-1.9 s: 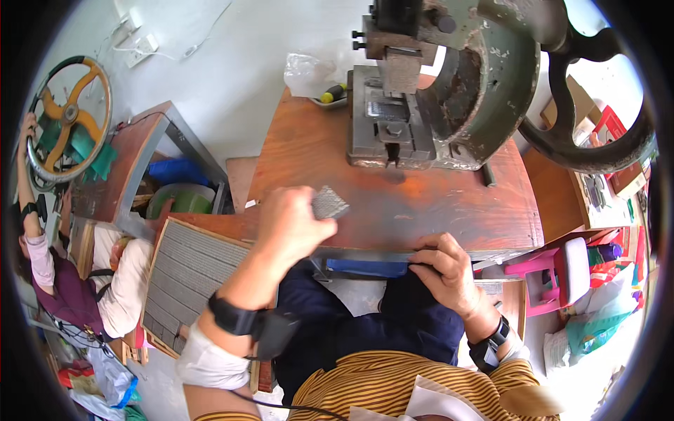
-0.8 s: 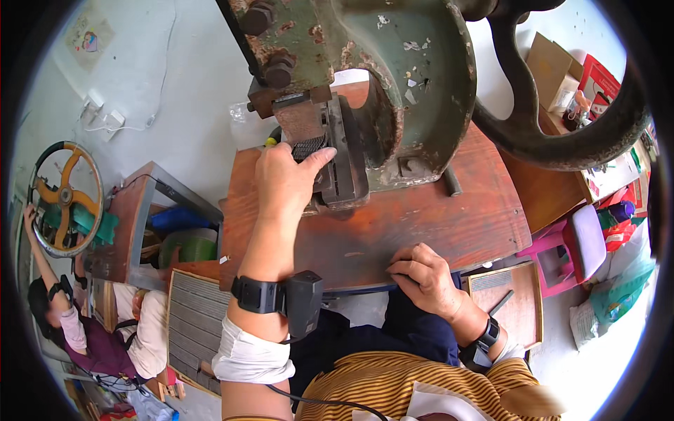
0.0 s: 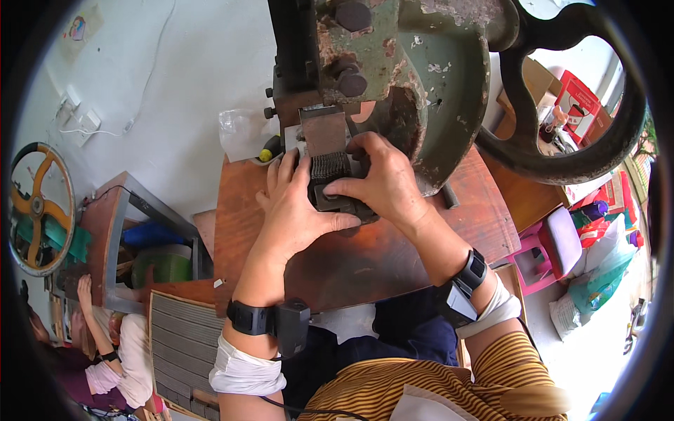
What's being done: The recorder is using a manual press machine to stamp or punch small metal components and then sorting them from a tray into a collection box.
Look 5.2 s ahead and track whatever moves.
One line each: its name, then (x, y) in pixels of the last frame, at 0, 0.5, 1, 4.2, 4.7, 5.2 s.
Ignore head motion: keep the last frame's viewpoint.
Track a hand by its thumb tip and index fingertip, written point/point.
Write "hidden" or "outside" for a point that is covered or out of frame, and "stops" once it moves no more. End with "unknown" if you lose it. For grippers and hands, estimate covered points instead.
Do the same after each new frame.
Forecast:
bundle of small ridged metal strips: (329, 165) (332, 167) (333, 166) (329, 173) (323, 168) (283, 187)
black press handwheel with red grip: (553, 65) (553, 65) (553, 65) hidden (542, 39) (550, 58)
left hand: (352, 226)/(306, 153) (349, 232)/(303, 157) (353, 229)/(306, 158) (347, 226)/(301, 159) (343, 178)/(306, 166) (277, 208)/(260, 198)

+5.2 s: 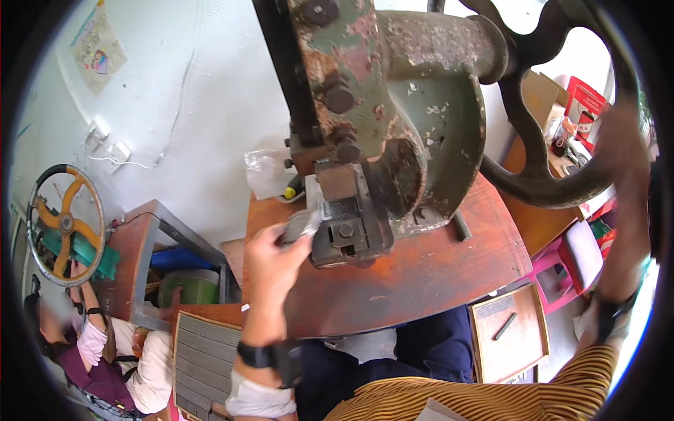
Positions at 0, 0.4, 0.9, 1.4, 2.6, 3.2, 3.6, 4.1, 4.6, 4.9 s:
bundle of small ridged metal strips: (300, 226) (368, 298) (363, 303) (361, 303) (510, 300) stops
dark straight metal bar: (504, 326) (504, 326) (504, 326) (504, 326) (504, 326) (504, 326) (504, 326) (504, 322) (509, 314) (508, 312)
left hand: (296, 245)/(281, 237) (363, 311)/(356, 286) (365, 317)/(347, 283) (365, 317)/(345, 282) (466, 310)/(482, 258) unknown
right hand: (536, 242)/(535, 214) (397, 305)/(385, 274) (379, 310)/(357, 280) (375, 307)/(362, 291) (506, 304)/(512, 301) (501, 302)/(509, 296) (503, 305)/(511, 298) (491, 332)/(497, 335) (500, 318)/(503, 321) (502, 316)/(505, 319)

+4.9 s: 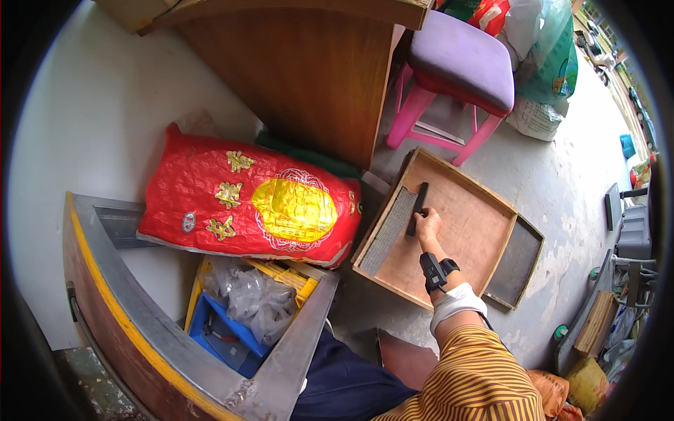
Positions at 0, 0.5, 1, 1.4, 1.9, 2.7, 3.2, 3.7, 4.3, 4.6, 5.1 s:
dark straight metal bar: (418, 208) (420, 218) (423, 213) (422, 222) (423, 214) hidden hidden hidden hidden hidden hidden
right hand: (415, 215)/(423, 213) (419, 194)/(420, 182) (405, 205)/(402, 192) (419, 200)/(422, 181) (427, 220)/(431, 209) outside outside outside (299, 418)/(291, 419) (309, 413)/(300, 411) (310, 414)/(302, 411)

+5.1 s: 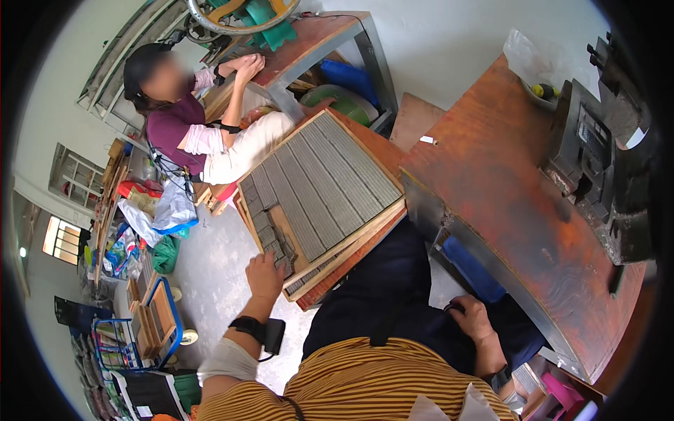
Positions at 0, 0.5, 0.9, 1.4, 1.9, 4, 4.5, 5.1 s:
bundle of small ridged metal strips: (281, 264) (289, 271) (290, 273) (291, 272) (293, 270) (293, 258) stops
left hand: (285, 269)/(276, 258) (283, 272)/(293, 268) (285, 272)/(293, 270) (283, 274)/(298, 266) (282, 279)/(298, 265) (296, 262)/(292, 249) (297, 268)/(298, 252) (296, 266)/(300, 246)

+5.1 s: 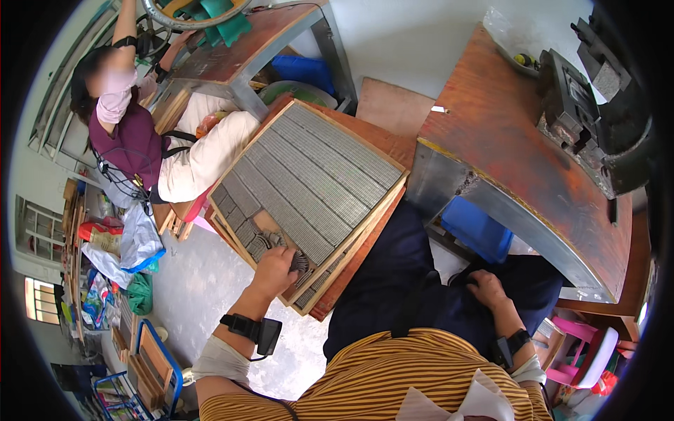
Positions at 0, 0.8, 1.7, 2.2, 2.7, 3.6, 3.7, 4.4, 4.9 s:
bundle of small ridged metal strips: (295, 262) (527, 181) (524, 183) (518, 147) (570, 101) (578, 110) stops
left hand: (295, 274)/(295, 251) (516, 193)/(525, 167) (510, 199)/(525, 161) (517, 158)/(511, 130) (575, 113)/(561, 92) (571, 165)/(566, 90) (567, 170)/(560, 90) (567, 166)/(563, 91) (561, 166)/(560, 91)
right hand: (468, 288)/(469, 279) (521, 232)/(552, 193) (518, 217)/(547, 172) (552, 208)/(564, 186) (540, 215)/(551, 195) (576, 123)/(589, 106) (573, 122)/(589, 103) (571, 119)/(588, 102) (578, 129)/(590, 107)

